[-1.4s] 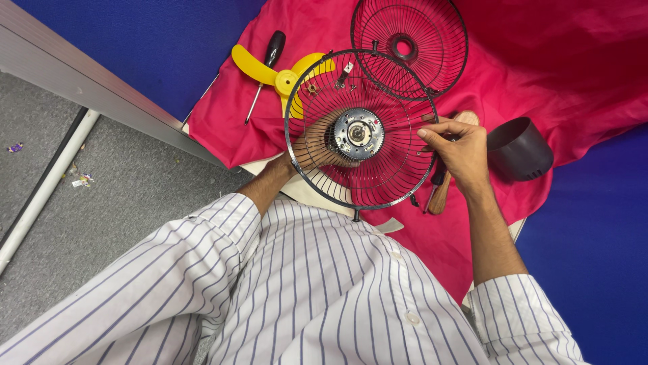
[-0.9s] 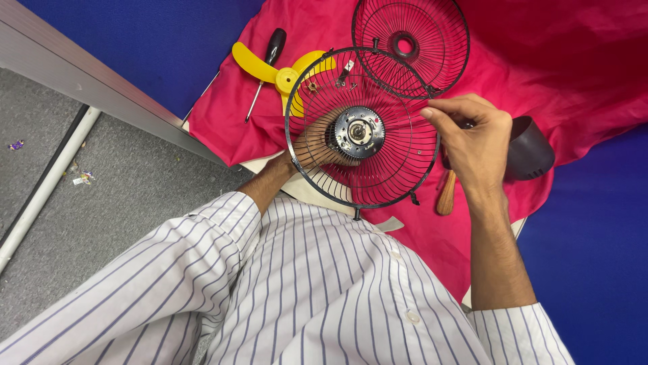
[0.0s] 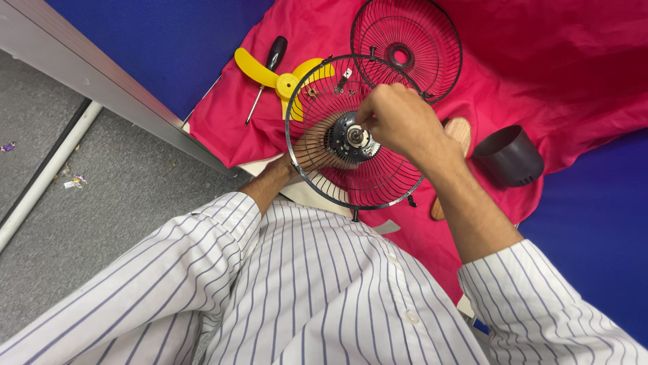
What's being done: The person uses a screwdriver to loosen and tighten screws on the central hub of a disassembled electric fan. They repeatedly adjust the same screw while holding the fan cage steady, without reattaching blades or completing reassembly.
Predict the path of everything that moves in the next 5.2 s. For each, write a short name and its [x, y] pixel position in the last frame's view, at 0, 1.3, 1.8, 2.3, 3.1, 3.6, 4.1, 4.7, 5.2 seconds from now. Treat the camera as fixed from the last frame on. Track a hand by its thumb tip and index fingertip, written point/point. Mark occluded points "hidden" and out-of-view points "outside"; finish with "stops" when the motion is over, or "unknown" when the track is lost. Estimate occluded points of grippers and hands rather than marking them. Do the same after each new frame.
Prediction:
right hand: [374, 127]/[361, 120] [349, 131]/[341, 124] [353, 127]/[342, 125] [352, 130]/[342, 125] [347, 136]/[348, 128] [348, 128]/[348, 124] stops

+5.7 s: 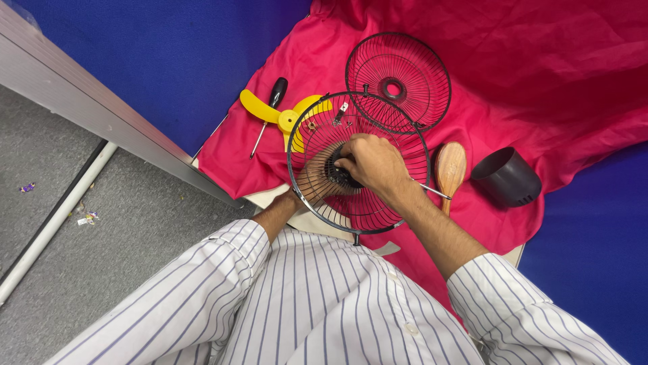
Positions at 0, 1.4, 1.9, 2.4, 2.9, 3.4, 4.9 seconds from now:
black-handled screwdriver: [413, 181] [396, 127] [377, 140] [377, 140] [367, 141] [372, 136] [371, 129]
right hand: [339, 165]/[344, 157] [406, 104]/[413, 92] [382, 125]/[383, 118] [381, 124]/[383, 119] [363, 139]/[360, 106] [354, 144]/[374, 85] [353, 135]/[364, 79]

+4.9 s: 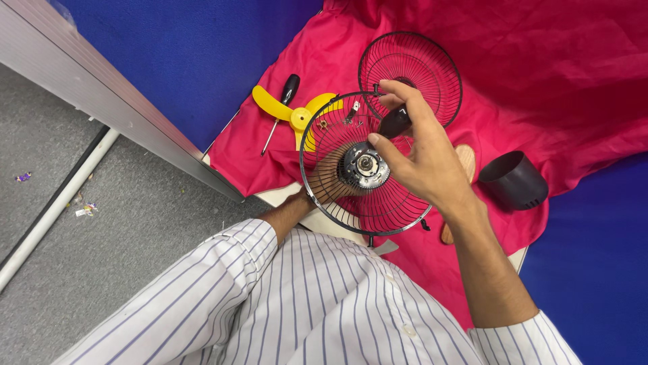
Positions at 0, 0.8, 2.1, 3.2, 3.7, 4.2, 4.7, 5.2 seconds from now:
black-handled screwdriver: [386, 131] [402, 132] [376, 136] [374, 138] [377, 140] [384, 141] [395, 147] [397, 150]
left hand: [369, 192]/[370, 150] [372, 192]/[373, 152] [363, 191]/[359, 148] [363, 195]/[361, 148] [362, 196]/[361, 148] [364, 194]/[355, 151] stops
right hand: [367, 137]/[380, 81] [384, 141]/[403, 83] [374, 134]/[389, 83] [372, 139]/[374, 99] [365, 131]/[378, 101] [371, 135]/[392, 90] [398, 150]/[416, 123] [404, 156]/[415, 106]

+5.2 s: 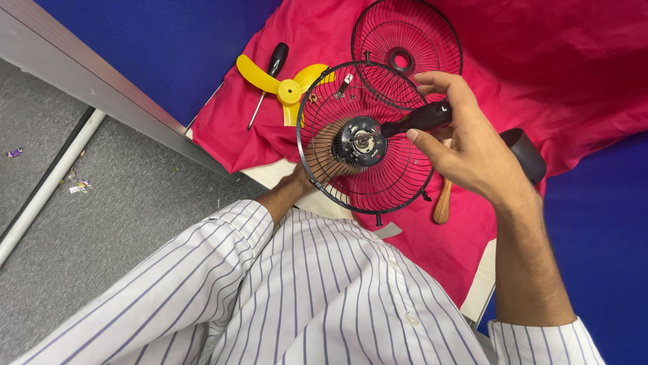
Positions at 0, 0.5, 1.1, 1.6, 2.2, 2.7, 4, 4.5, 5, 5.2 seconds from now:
black-handled screwdriver: [399, 126] [402, 133] [396, 136] [389, 128] [401, 120] [414, 149] [447, 157] [448, 140] stops
right hand: [406, 133]/[421, 75] [411, 144]/[412, 121] [427, 152]/[399, 130] [417, 137]/[385, 124] [384, 128]/[397, 100] [432, 167]/[418, 142] [419, 162]/[423, 157] [423, 149]/[424, 144] stops

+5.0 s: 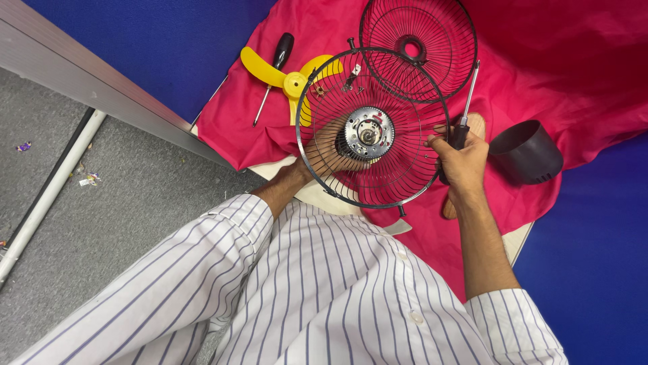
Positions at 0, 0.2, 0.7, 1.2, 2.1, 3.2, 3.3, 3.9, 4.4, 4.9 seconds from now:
black-handled screwdriver: [461, 128] [462, 127] [457, 154] [458, 162] [458, 152] [454, 159] [454, 160] [454, 153] [457, 157] [457, 165]
left hand: [368, 169]/[367, 119] [369, 169]/[368, 118] [369, 168]/[367, 118] [375, 165]/[365, 117] [369, 173]/[363, 122] [368, 173]/[362, 119] [368, 173]/[363, 119] [352, 125]/[371, 122] [372, 168]/[373, 119] [370, 164]/[362, 115]
right hand: [432, 137]/[436, 134] [432, 136]/[436, 132] [428, 158]/[433, 148] [427, 165]/[432, 155] [429, 157]/[433, 147] [426, 163]/[430, 152] [426, 162]/[430, 152] [426, 159]/[430, 149] [428, 162]/[434, 151] [427, 167]/[433, 158]

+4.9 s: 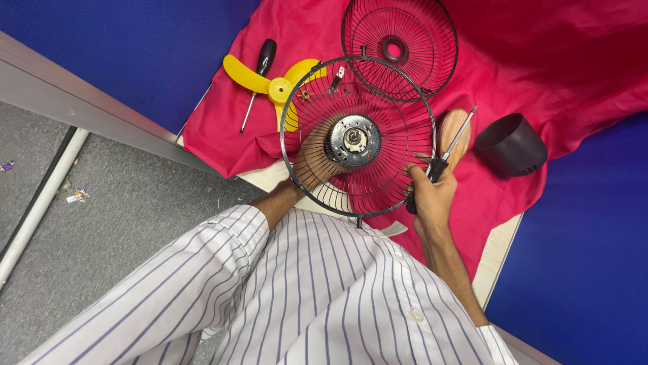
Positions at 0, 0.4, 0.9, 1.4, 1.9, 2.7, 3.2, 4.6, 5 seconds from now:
black wire fan cage with motor hub: [356, 138] [355, 139] [353, 139] [351, 135] [350, 136] [348, 135] stops
black-handled screwdriver: [441, 162] [441, 160] [439, 159] [433, 161] [437, 164] [484, 111] [368, 104] [363, 112] [360, 107]
right hand: [412, 166]/[418, 157] [411, 166]/[417, 157] [410, 165]/[416, 154] [428, 150]/[412, 156] [416, 158]/[422, 164] [444, 104]/[449, 101] [354, 124]/[364, 118] [355, 124]/[359, 120] [356, 127]/[359, 121]

